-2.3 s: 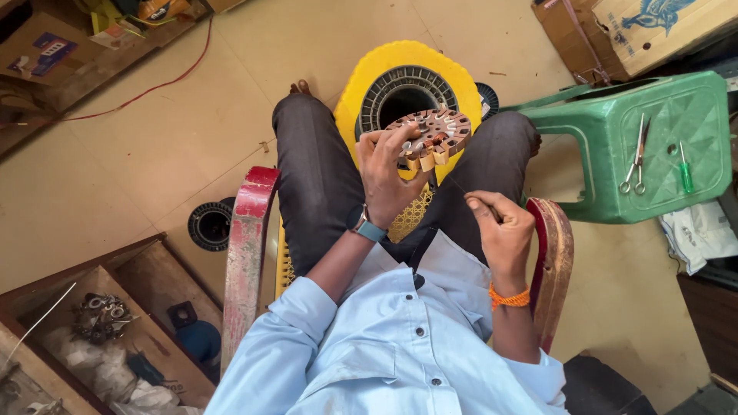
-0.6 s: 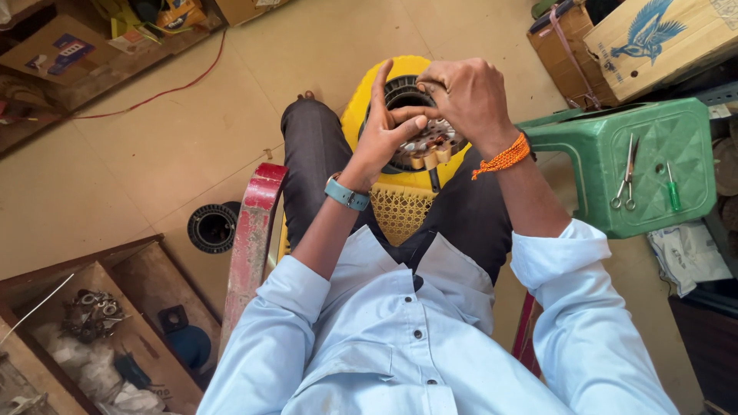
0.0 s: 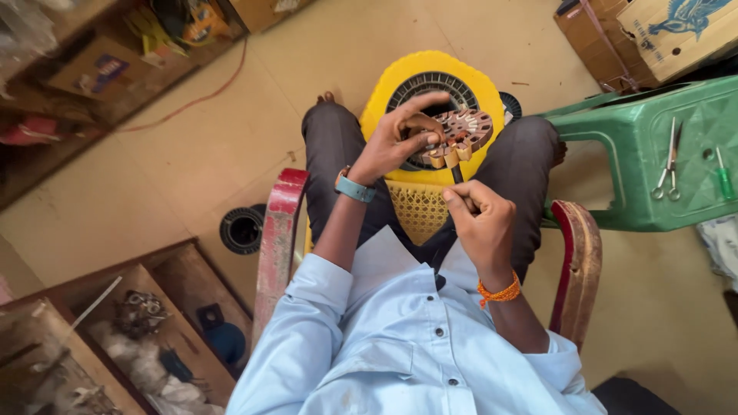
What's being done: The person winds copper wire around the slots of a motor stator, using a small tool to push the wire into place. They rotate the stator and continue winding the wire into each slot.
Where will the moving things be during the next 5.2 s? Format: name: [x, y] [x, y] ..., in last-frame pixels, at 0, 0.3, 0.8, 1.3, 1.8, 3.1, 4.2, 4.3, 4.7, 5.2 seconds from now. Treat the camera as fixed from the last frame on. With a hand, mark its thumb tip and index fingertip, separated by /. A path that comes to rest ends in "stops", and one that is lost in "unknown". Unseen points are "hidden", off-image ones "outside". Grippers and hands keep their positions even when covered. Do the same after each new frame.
small thin winding tool: [465, 202] [488, 186] [513, 200] [504, 209] [496, 158] [451, 98] [529, 205] [528, 208] [483, 123] hidden
left hand: [439, 138]/[444, 92] [435, 135]/[442, 105] [454, 162]/[428, 118] [459, 182]/[431, 130] [424, 160]/[422, 120] [442, 121]/[411, 52] [469, 167]/[439, 116] [458, 164]/[435, 118] [439, 157]/[436, 129] [444, 170]/[427, 138]
right hand: [447, 193]/[447, 196] [474, 175]/[470, 176] [495, 191]/[493, 186] [490, 205]/[488, 199] [472, 156]/[475, 152] [428, 97]/[438, 93] [510, 193]/[510, 189] [509, 199]/[509, 194] [458, 121]/[459, 115] [426, 109]/[424, 105]

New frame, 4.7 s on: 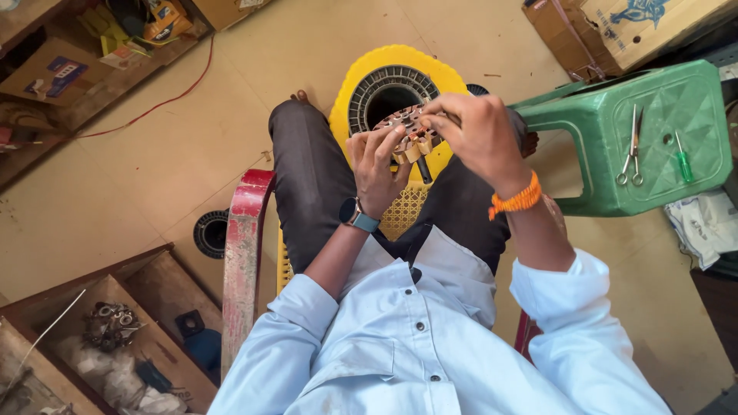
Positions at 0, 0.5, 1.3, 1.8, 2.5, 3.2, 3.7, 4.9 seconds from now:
round slotted motor stator: [409, 131] [409, 135] [395, 143] [396, 138] [411, 131] [423, 129] [419, 128] [417, 132]
small thin winding tool: [447, 116] hidden hidden hidden hidden [457, 184] [427, 189] [490, 174]
left hand: [409, 152]/[402, 123] [414, 165]/[393, 133] [406, 160]/[384, 140] [413, 160]/[403, 129] [414, 99]/[363, 46] [411, 131]/[426, 98] [410, 130]/[423, 98] [409, 160]/[404, 120]
right hand: [423, 115]/[423, 109] [392, 104]/[391, 100] [379, 101]/[386, 101] [382, 100]/[385, 97] [383, 64]/[393, 59] [437, 177]/[440, 183] [407, 183]/[408, 186] [467, 165]/[466, 159]

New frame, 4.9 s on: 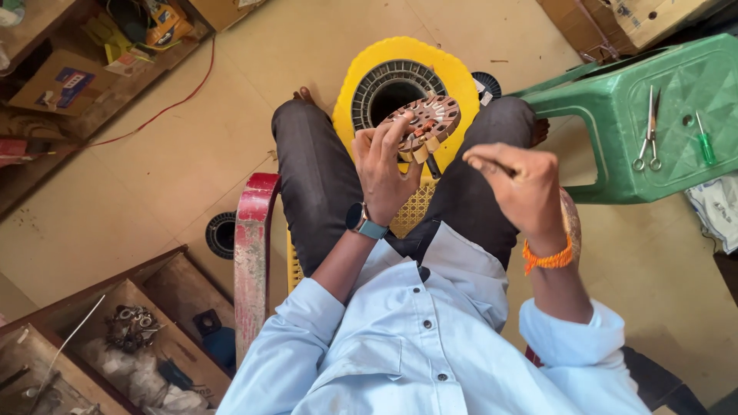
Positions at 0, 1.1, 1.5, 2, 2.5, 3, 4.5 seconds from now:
thin copper wire: hidden hidden [424, 164] [444, 170] [462, 175] hidden [423, 153]
small thin winding tool: [498, 166] [445, 87] [450, 188] [466, 181] [500, 191] [470, 130] [445, 176]
left hand: [415, 154]/[408, 114] [421, 117]/[386, 54] [419, 130]/[405, 61] [413, 144]/[422, 99] [442, 158]/[411, 114] [414, 151]/[416, 121] [422, 126]/[416, 59]
right hand: [474, 158]/[473, 151] [423, 83]/[422, 79] [426, 180]/[430, 176] [452, 174]/[450, 177] [478, 183]/[483, 183] [451, 127]/[456, 119] [424, 170]/[428, 164]

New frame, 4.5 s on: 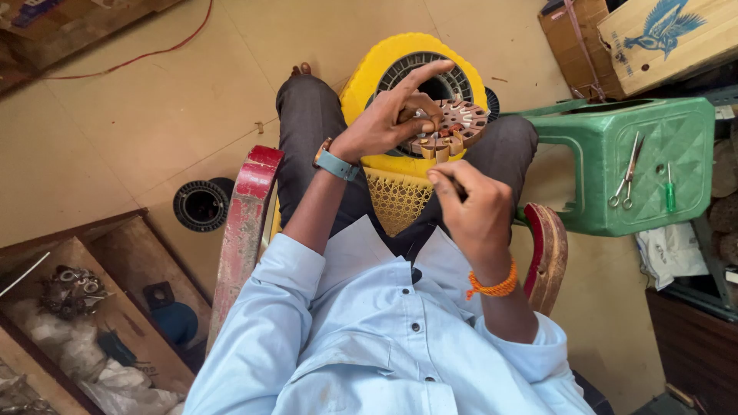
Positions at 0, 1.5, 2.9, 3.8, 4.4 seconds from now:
thin copper wire: [435, 156] hidden hidden [443, 180] [453, 145]
small thin winding tool: [453, 182] hidden hidden [468, 204] [488, 157]
left hand: [433, 128]/[445, 61] [423, 132]/[452, 100] [424, 131]/[433, 116] [431, 160]/[433, 119] [419, 157]/[432, 130]
right hand: [433, 173]/[437, 168] [437, 185]/[415, 198] [433, 180]/[422, 184] [458, 199]/[456, 190] [467, 148]/[470, 144]

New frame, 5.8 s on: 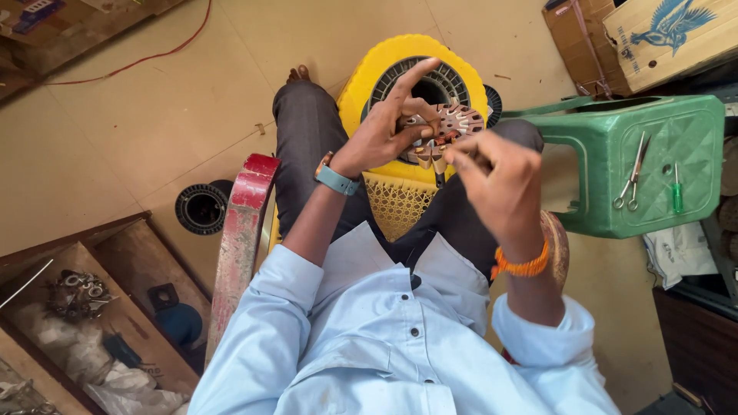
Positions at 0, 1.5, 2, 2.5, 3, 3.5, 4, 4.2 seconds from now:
small thin winding tool: [474, 158] [492, 196] [473, 122] [466, 104] [458, 85] [453, 205] [489, 194] [511, 193]
left hand: [427, 133]/[428, 58] [424, 161]/[430, 125] [427, 159]/[430, 123] [422, 169]/[418, 112] [433, 119]/[407, 48] [425, 139]/[440, 116] [435, 170]/[440, 113] [462, 178]/[443, 114]
right hand: [451, 150]/[457, 145] [475, 191]/[473, 186] [458, 120]/[456, 112] [433, 84]/[432, 78] [439, 84]/[449, 80] [436, 193]/[439, 193] [472, 187]/[472, 187] [495, 183]/[496, 181]

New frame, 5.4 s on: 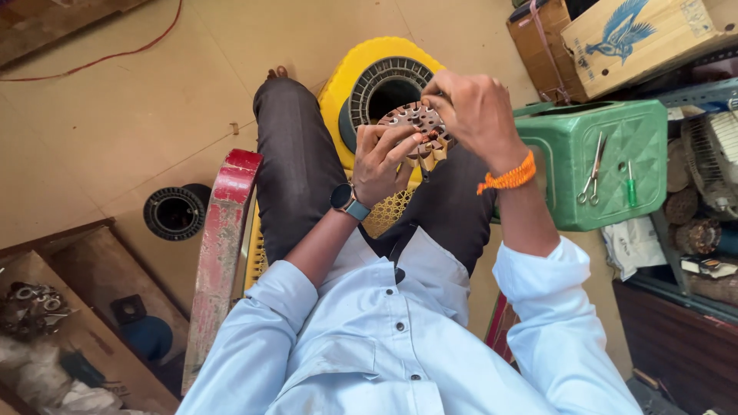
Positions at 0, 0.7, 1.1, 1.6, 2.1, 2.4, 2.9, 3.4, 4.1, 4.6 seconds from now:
small thin winding tool: hidden [454, 77] [432, 197] [435, 198] [457, 216] [483, 179] [455, 125] [448, 101] [438, 66] [432, 190]
left hand: [412, 153]/[424, 130] [419, 128]/[393, 53] [409, 139]/[411, 70] [405, 145]/[414, 103] [413, 166]/[408, 121] [399, 155]/[401, 119] [403, 153]/[405, 120] [405, 149]/[412, 129] [419, 110]/[395, 34] [412, 131]/[426, 68]
right hand: [422, 93]/[430, 88] [435, 71]/[442, 72] [416, 188]/[418, 189] [423, 189]/[419, 193] [444, 203]/[447, 204] [468, 164]/[472, 165] [440, 124]/[441, 114] [415, 66]/[420, 63] [418, 55]/[428, 53] [416, 180]/[420, 186]

